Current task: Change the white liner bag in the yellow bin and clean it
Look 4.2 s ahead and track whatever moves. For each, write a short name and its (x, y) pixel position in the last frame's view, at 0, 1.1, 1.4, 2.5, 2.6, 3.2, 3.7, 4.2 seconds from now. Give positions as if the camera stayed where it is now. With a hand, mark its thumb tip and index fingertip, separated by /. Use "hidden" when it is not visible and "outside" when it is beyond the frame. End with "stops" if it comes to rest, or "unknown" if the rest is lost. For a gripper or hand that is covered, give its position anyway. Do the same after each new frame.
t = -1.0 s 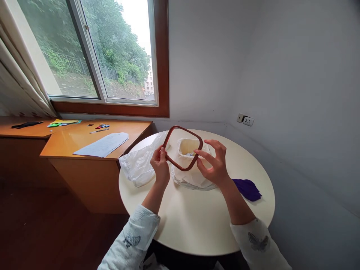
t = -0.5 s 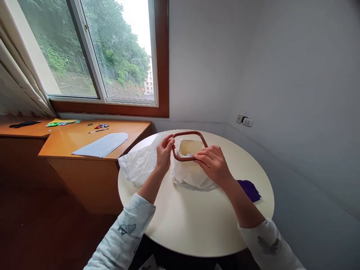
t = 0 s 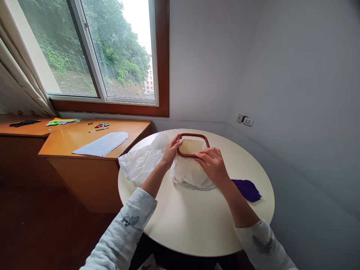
left hand: (182, 141)/(181, 133) (183, 142)/(184, 135) (182, 142)/(184, 136) (187, 145)/(187, 138) (187, 145)/(187, 138) (191, 149)/(191, 144) (191, 151)/(190, 140) (192, 148)/(190, 139)
right hand: (197, 157)/(195, 156) (210, 147)/(207, 141) (209, 149)/(205, 142) (206, 146)/(201, 140) (206, 146)/(200, 141) (195, 150)/(193, 144) (193, 151)/(192, 141) (194, 149)/(192, 139)

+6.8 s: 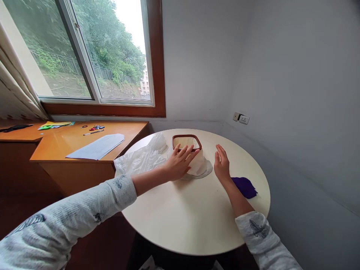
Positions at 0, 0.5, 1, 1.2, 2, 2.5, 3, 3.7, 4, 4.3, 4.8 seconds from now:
brown plastic bin rim ring: (187, 144) (181, 138) (176, 134) stops
small yellow bin: (187, 156) (181, 149) (177, 144) stops
white liner bag: (192, 163) (186, 154) (181, 149) (181, 148) (177, 147) stops
purple cloth: (244, 187) (244, 187) (244, 187) (244, 187) (249, 188) (233, 182) (188, 176) (170, 168) stops
left hand: (191, 167)/(199, 151) (182, 154)/(190, 142) (177, 150)/(184, 136) (177, 150)/(184, 135) (176, 166)/(179, 149) (172, 174)/(174, 160) (167, 167)/(169, 162) (159, 163)/(162, 162) (159, 165)/(161, 163) (168, 172)/(172, 170) (184, 200)/(189, 182)
right hand: (218, 152)/(216, 145) (217, 154)/(215, 147) (216, 155)/(214, 147) (216, 155)/(214, 148) (227, 174)/(224, 166) (225, 189)/(227, 179) (181, 187)/(182, 174) (160, 178)/(164, 167) (167, 178)/(168, 166) (186, 183)/(184, 169) (193, 197)/(191, 180)

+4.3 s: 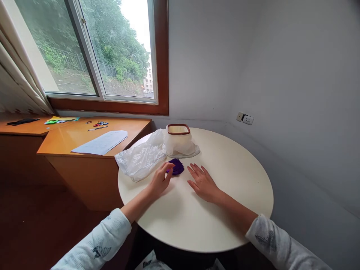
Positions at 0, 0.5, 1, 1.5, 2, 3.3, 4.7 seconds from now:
left hand: (172, 169)/(176, 167) (188, 197)/(192, 180) (189, 201)/(192, 182) stops
right hand: (189, 180)/(188, 167) (197, 194)/(195, 177) (198, 194)/(195, 179) stops

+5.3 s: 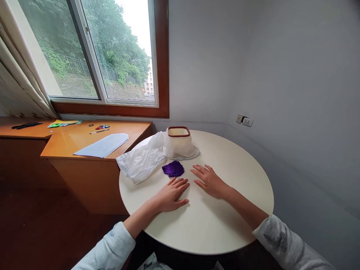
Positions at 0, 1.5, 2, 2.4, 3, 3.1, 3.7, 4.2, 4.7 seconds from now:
brown plastic bin rim ring: (179, 132) (177, 132) (178, 133) (182, 133) (190, 138) (191, 139) (194, 148) stops
small yellow bin: (179, 143) (176, 142) (178, 143) (182, 144) (189, 149) (190, 151) (194, 161) stops
white liner bag: (181, 147) (176, 148) (178, 149) (180, 149) (188, 155) (189, 157) (194, 169) stops
left hand: (189, 202)/(192, 184) (187, 204)/(190, 185) (188, 205)/(191, 186) (187, 205)/(190, 186) (183, 202)/(187, 184) (183, 202)/(186, 184) (177, 174)/(177, 171) (190, 165)/(181, 145) (191, 162)/(187, 144)
right hand: (196, 180)/(190, 171) (181, 147)/(178, 139) (181, 146)/(179, 141) (186, 145)/(182, 141) (194, 151)/(190, 148) (196, 153)/(191, 150) (204, 164)/(200, 163) (195, 156)/(190, 157) (194, 157)/(192, 157)

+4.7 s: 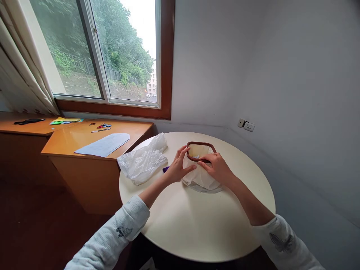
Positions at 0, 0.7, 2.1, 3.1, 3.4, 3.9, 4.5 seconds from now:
brown plastic bin rim ring: (201, 151) (204, 152) (205, 148) (242, 158) (246, 173) (246, 177) (247, 181)
left hand: (195, 167)/(192, 148) (196, 164)/(191, 144) (196, 166)/(193, 154) (195, 165)/(193, 153) (195, 166)/(195, 152) (194, 163)/(195, 152) (188, 155)/(190, 149)
right hand: (199, 162)/(197, 161) (198, 162)/(199, 160) (202, 144)/(202, 150) (233, 159)/(234, 162) (235, 173)/(237, 177) (235, 180)/(237, 183) (221, 176)/(218, 175)

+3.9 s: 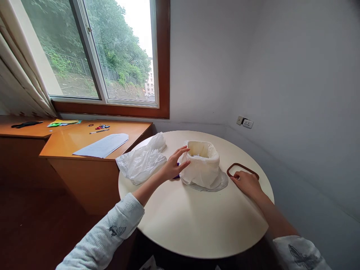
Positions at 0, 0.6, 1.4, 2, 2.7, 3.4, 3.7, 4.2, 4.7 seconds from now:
white liner bag: (201, 170) (201, 170) (200, 170) (203, 165) (205, 154) (205, 149) (207, 150) (206, 146) (206, 138)
left hand: (190, 161)/(191, 150) (184, 153)/(187, 147) (183, 164)/(183, 160) unknown
right hand: (232, 177)/(235, 180) (219, 173)/(216, 172) (219, 175)/(216, 178) (224, 151)/(222, 152) (232, 138)/(231, 139) (238, 131)/(233, 129) (243, 129)/(238, 128) (244, 124)/(246, 125) (226, 112)/(229, 117)

